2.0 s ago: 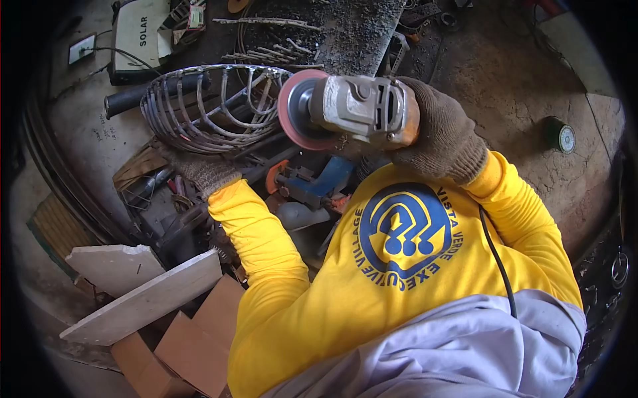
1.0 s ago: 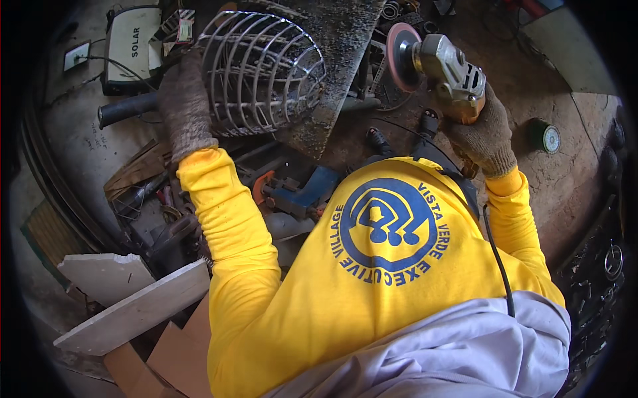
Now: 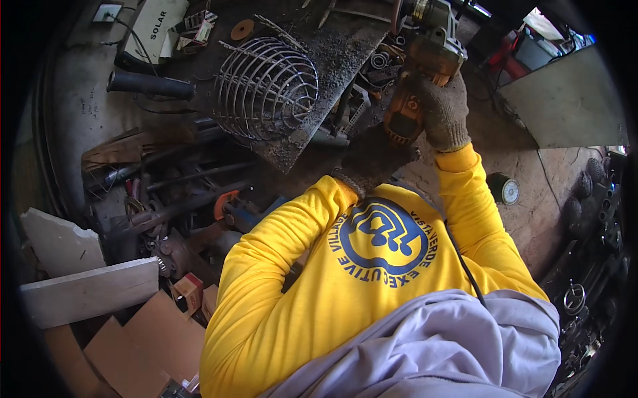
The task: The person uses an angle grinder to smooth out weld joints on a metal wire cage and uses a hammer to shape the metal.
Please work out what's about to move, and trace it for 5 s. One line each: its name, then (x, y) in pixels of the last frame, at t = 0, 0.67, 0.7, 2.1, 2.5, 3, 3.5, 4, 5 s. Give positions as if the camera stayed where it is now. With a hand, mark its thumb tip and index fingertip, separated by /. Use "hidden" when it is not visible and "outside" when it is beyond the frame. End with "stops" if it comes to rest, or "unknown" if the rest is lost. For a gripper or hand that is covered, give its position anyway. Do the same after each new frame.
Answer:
metal wire cage: (266, 90) (266, 90) (266, 90) (266, 90) (265, 81) (238, 101) (219, 129) (219, 139) (223, 142)
orange angle grinder: (427, 65) (396, 54) (389, 52) (330, 32) (323, 28) (323, 24) (311, 25) (314, 22) (315, 17)
left hand: (413, 160)/(400, 133) (391, 141)/(397, 126) (389, 142)/(398, 133) (351, 60)/(333, 78) (241, 65)/(217, 73) (192, 103)/(197, 103) (192, 182)/(179, 181) (174, 222)/(170, 198) (167, 223)/(172, 200)
right hand: (409, 76)/(419, 57) (403, 37)/(393, 25) (401, 32)/(387, 23) (317, 32)/(322, 24) (315, 31)/(327, 14) (320, 31)/(331, 13) (309, 31)/(320, 12) (314, 32)/(322, 14) (317, 27)/(325, 9)

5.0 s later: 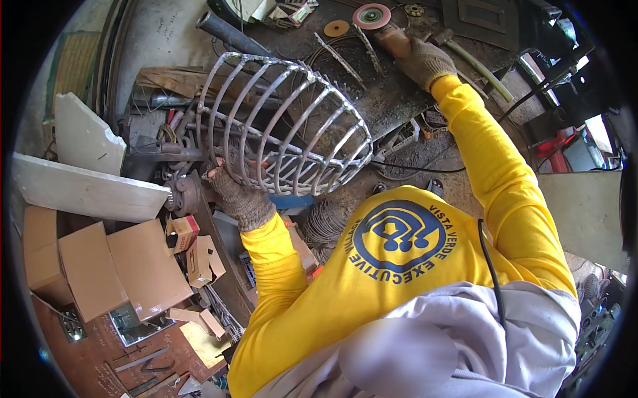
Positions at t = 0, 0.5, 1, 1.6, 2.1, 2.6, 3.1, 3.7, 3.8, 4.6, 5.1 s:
metal wire cage: (281, 124) (280, 136) (294, 141) (295, 147) (317, 158) (338, 178) (359, 168) (362, 166) stops
orange angle grinder: (403, 52) (406, 55) (406, 58) (404, 62) (414, 69) stops
metal chipping hammer: (434, 56) (434, 56) (434, 56) (434, 56) (434, 56) (435, 47) (408, 77) (332, 142) (316, 142) (323, 137) (324, 125)
left hand: (207, 173)/(217, 155) (206, 189)/(214, 162) (215, 188)/(223, 170) (233, 171)/(232, 161) (258, 174)/(260, 172) (301, 199)/(298, 201) (324, 187)/(318, 183) (327, 179)/(330, 169) (333, 178)/(330, 173) (334, 182)/(333, 176) (333, 184)/(333, 180)
right hand: (401, 61)/(414, 46) (411, 76)/(424, 54) (423, 90)/(433, 60) (419, 87)/(431, 66) (450, 72)/(453, 71) (447, 57)/(449, 49) (428, 117)/(423, 108) (377, 162)/(378, 150) (366, 162)/(369, 147) (372, 158)/(372, 137) (370, 156)/(369, 132)

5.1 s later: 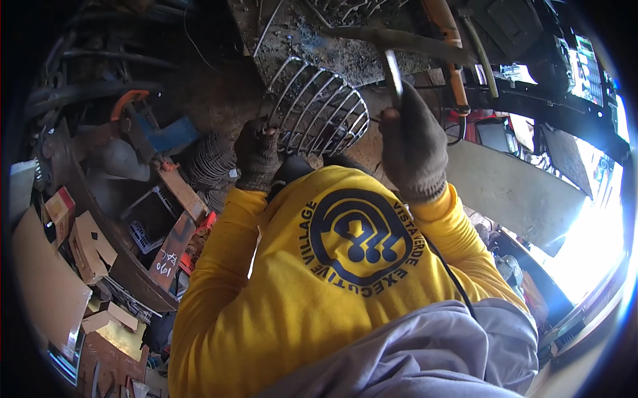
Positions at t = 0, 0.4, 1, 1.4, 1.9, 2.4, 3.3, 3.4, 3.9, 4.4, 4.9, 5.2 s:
metal chipping hammer: (391, 65) (402, 67) (384, 70) (370, 79) (381, 72) (367, 85) (392, 83) (368, 83) (416, 90) (381, 88) (415, 86) (416, 75)
left hand: (277, 128)/(265, 119) (279, 127)/(267, 122) (276, 128)/(270, 123) (277, 129)/(267, 124) (277, 127)/(268, 123) (275, 127)/(271, 125) (259, 128)/(259, 114) (259, 128)/(255, 114) (270, 132)/(260, 121) (266, 130)/(262, 123) (262, 132)/(261, 123) (269, 130)/(260, 119)
right hand: (381, 114)/(388, 83) (385, 111)/(394, 80) (376, 113)/(386, 80) (373, 112)/(378, 82) (378, 111)/(385, 81) (376, 121)/(382, 95) (382, 116)/(389, 88) (374, 118)/(377, 94) (402, 122)/(413, 91) (390, 126)/(394, 98) (403, 117)/(414, 86) (400, 118)/(408, 92)

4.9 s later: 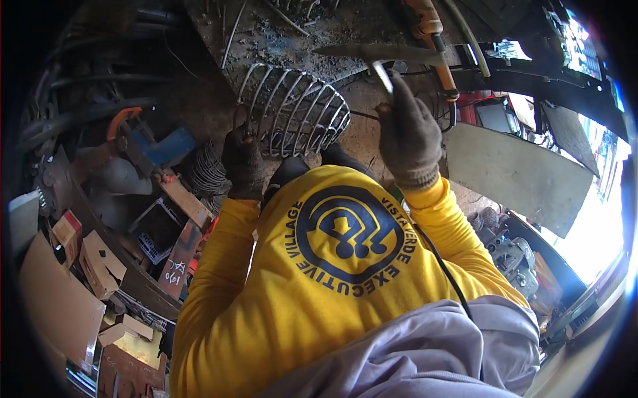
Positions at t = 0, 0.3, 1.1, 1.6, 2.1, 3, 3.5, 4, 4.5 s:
metal chipping hammer: (381, 73) (382, 59) (360, 82) (382, 87) (379, 87) (392, 99) (401, 115) (404, 87) (387, 89)
left hand: (247, 136)/(245, 127) (252, 134)/(244, 123) (253, 130)/(248, 123) (231, 132)/(241, 127) (258, 131)/(246, 124) (254, 138)/(249, 130) stops
right hand: (382, 106)/(388, 72) (379, 108)/(385, 79) (371, 125)/(369, 99) (379, 119)/(383, 90) (377, 115)/(382, 79) (383, 128)/(391, 103) (385, 130)/(392, 106) (392, 120)/(399, 94) (384, 131)/(390, 106)

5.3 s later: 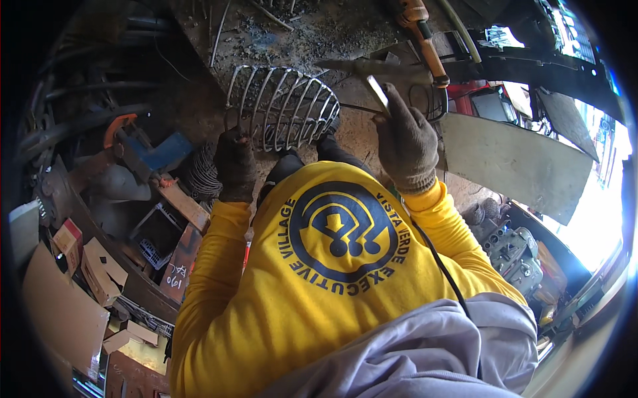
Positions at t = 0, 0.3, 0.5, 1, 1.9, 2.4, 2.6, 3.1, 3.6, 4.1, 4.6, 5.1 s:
metal wire cage: (281, 107) (282, 108) (282, 107) (266, 105) (272, 104) (271, 105) (273, 104) (271, 105) (273, 103) (271, 103) (274, 103) (260, 105)
metal chipping hammer: (375, 88) (378, 86) (360, 84) (378, 86) (351, 97) (373, 94) (352, 94) (379, 98) (351, 93) (380, 86) (350, 92) (372, 88)
left hand: (244, 137)/(239, 128) (245, 136)/(240, 129) (247, 134)/(241, 129) (221, 139)/(224, 137) (243, 128)/(229, 123) (245, 129)/(231, 126) (246, 130)/(233, 126) (242, 129)/(228, 124) (247, 128)/(233, 127) (244, 129)/(226, 122) (246, 128)/(232, 128) (229, 135)/(225, 131)
right hand: (377, 118)/(381, 87) (379, 117)/(385, 88) (380, 120)/(383, 90) (377, 128)/(372, 116) (369, 128)/(373, 102) (372, 130)/(375, 100) (364, 129)/(364, 105) (372, 130)/(379, 103) (365, 129)/(368, 102) (374, 123)/(379, 93) (365, 126)/(366, 99) (379, 125)/(383, 103)

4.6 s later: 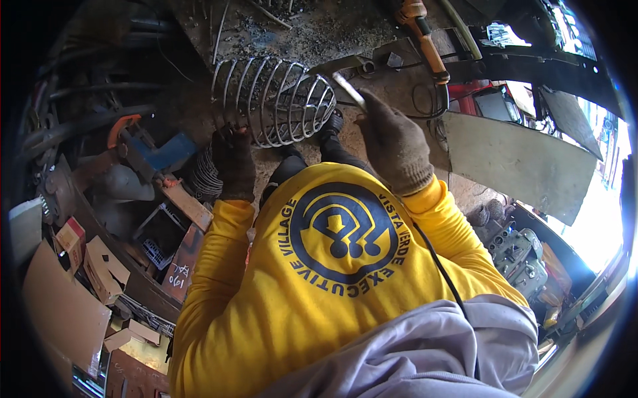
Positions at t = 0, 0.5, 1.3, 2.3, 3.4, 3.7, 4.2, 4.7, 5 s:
metal wire cage: (272, 101) (258, 104) (254, 103) (253, 104) (233, 109) (233, 113) (241, 108) stops
metal chipping hammer: (346, 87) (368, 82) (357, 92) (371, 107) (297, 124) (280, 138) (327, 102) (307, 93) (306, 93)
left hand: (244, 127)/(231, 127) (228, 135)/(224, 131) (223, 131)/(214, 130) (222, 137)/(213, 123) (200, 142)/(200, 139) (204, 140)/(202, 142) (202, 143)/(200, 135) (205, 138)/(209, 140) (205, 136)/(206, 137)
right hand: (362, 120)/(362, 93) (377, 119)/(380, 97) (360, 122)/(364, 92) (368, 130)/(373, 103) (323, 144)/(317, 113) (316, 158)/(307, 127) (335, 130)/(334, 103) (331, 120)/(327, 98) (335, 120)/(329, 94)

